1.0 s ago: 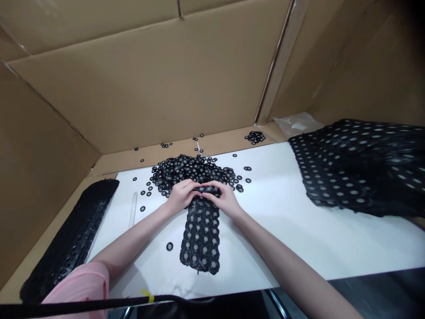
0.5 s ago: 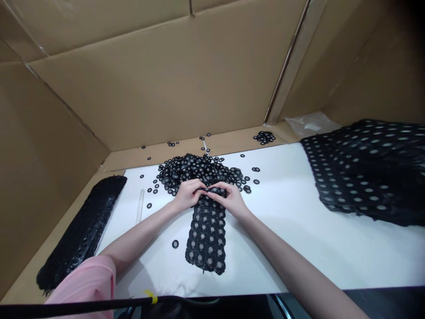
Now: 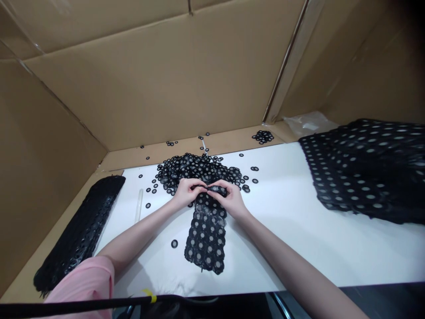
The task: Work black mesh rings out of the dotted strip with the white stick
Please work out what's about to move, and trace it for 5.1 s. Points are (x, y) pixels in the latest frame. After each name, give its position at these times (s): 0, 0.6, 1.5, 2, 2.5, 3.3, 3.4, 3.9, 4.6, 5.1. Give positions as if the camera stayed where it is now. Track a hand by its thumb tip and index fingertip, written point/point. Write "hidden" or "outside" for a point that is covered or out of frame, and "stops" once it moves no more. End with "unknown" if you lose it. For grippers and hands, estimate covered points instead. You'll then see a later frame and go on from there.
black dotted rubber strip: (207, 229) (208, 228) (206, 227) (206, 226) (206, 226) (206, 226) (206, 226) (206, 227) (206, 225) (198, 219)
left hand: (204, 187)/(207, 189) (206, 187)/(209, 186) (198, 177)/(198, 181) (186, 168)/(189, 162) (201, 188)/(206, 184) (204, 188)/(207, 188) (203, 186)/(206, 190) (199, 187)/(203, 193) (196, 174)/(199, 174) (177, 158)/(179, 159)

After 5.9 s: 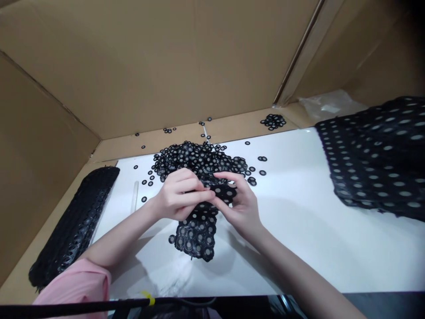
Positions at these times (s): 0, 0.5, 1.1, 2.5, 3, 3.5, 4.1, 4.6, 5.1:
left hand: (201, 197)/(217, 199) (200, 196)/(217, 198) (208, 186)/(214, 186) (210, 178)/(215, 180) (208, 174)/(210, 179) (238, 111)/(237, 114) (266, 99)/(264, 103) (214, 180)/(219, 171) (216, 179)/(214, 187)
right hand: (210, 195)/(215, 177) (210, 196)/(215, 178) (207, 193)/(213, 167) (214, 189)/(212, 161) (213, 189)/(207, 164) (212, 185)/(210, 164) (213, 181)/(211, 169) (213, 184)/(218, 161) (214, 189)/(209, 160)

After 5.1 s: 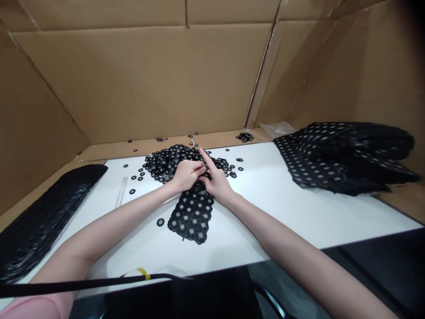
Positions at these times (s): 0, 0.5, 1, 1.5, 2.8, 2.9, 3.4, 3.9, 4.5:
left hand: (204, 167)/(202, 176) (177, 144)/(180, 144) (197, 178)/(199, 170) (194, 175)/(194, 173) (172, 143)/(173, 143) (169, 143)/(172, 142) (202, 175)/(210, 169) (203, 176)/(205, 169) (198, 169)/(200, 177)
right hand: (202, 177)/(199, 150) (201, 171)/(205, 151) (200, 171)/(200, 161) (197, 178)/(196, 166) (197, 178)/(196, 164) (198, 179)/(196, 161) (199, 176)/(200, 158) (199, 178)/(198, 155) (200, 180)/(194, 156)

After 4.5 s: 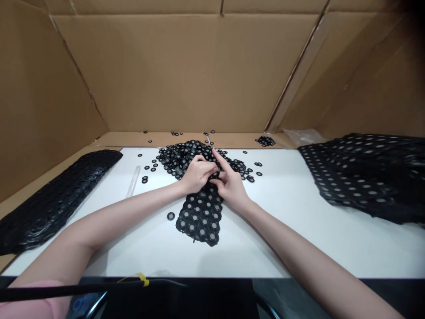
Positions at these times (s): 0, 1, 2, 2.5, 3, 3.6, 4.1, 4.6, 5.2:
black dotted rubber strip: (202, 207) (202, 207) (203, 203) (204, 203) (203, 204) (207, 204) (207, 202) (207, 200) (205, 200)
left hand: (216, 167)/(215, 177) (215, 165)/(215, 172) (200, 142)/(202, 151) (208, 159)/(212, 156) (194, 139)/(197, 138) (214, 177)/(215, 169) (212, 177)/(210, 177) (213, 174)/(213, 168) (209, 161)/(206, 160)
right hand: (216, 179)/(212, 153) (214, 176)/(216, 152) (210, 178)/(206, 153) (213, 174)/(221, 151) (213, 178)/(214, 154) (220, 167)/(221, 157) (216, 168)/(217, 164) (211, 179)/(216, 162) (210, 179)/(213, 164)

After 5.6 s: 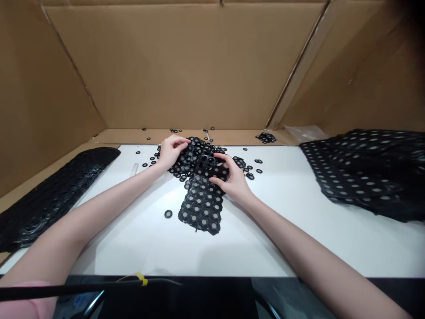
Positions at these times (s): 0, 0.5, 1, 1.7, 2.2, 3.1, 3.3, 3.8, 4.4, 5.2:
small black ring: hidden hidden hidden (211, 166) (186, 132) hidden hidden hidden hidden hidden
left hand: (187, 142)/(189, 140) (215, 174)/(222, 167) (214, 169)/(215, 174) (212, 164)/(210, 169) (191, 134)/(192, 141) (213, 174)/(216, 165) (210, 169)/(213, 166) (210, 170)/(211, 172) stops
right hand: (211, 177)/(214, 156) (209, 176)/(215, 152) (212, 177)/(212, 149) (210, 179)/(208, 150) (209, 180)/(207, 153) (217, 164)/(226, 150) (208, 176)/(223, 145) (210, 176)/(220, 147) (211, 173)/(221, 150) (210, 174)/(219, 151)

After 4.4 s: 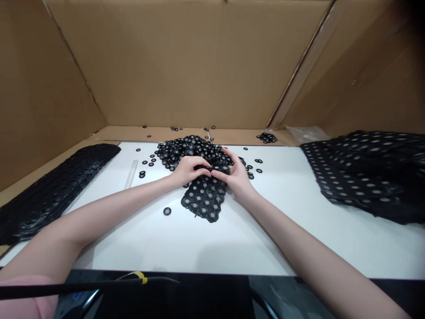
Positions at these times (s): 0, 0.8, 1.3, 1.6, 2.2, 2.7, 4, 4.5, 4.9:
left hand: (211, 172)/(211, 169) (212, 171)/(211, 169) (210, 171)/(208, 172) (212, 172)/(208, 172) (212, 170)/(211, 170) (211, 162)/(205, 162) (219, 172)/(223, 169) (216, 166)/(218, 172) (214, 165)/(215, 173)
right hand: (211, 172)/(222, 149) (210, 172)/(219, 149) (210, 172)/(219, 150) (210, 172)/(219, 151) (210, 173)/(216, 152) (209, 173)/(214, 151) (214, 174)/(216, 148) (216, 175)/(211, 147) (216, 176)/(209, 147)

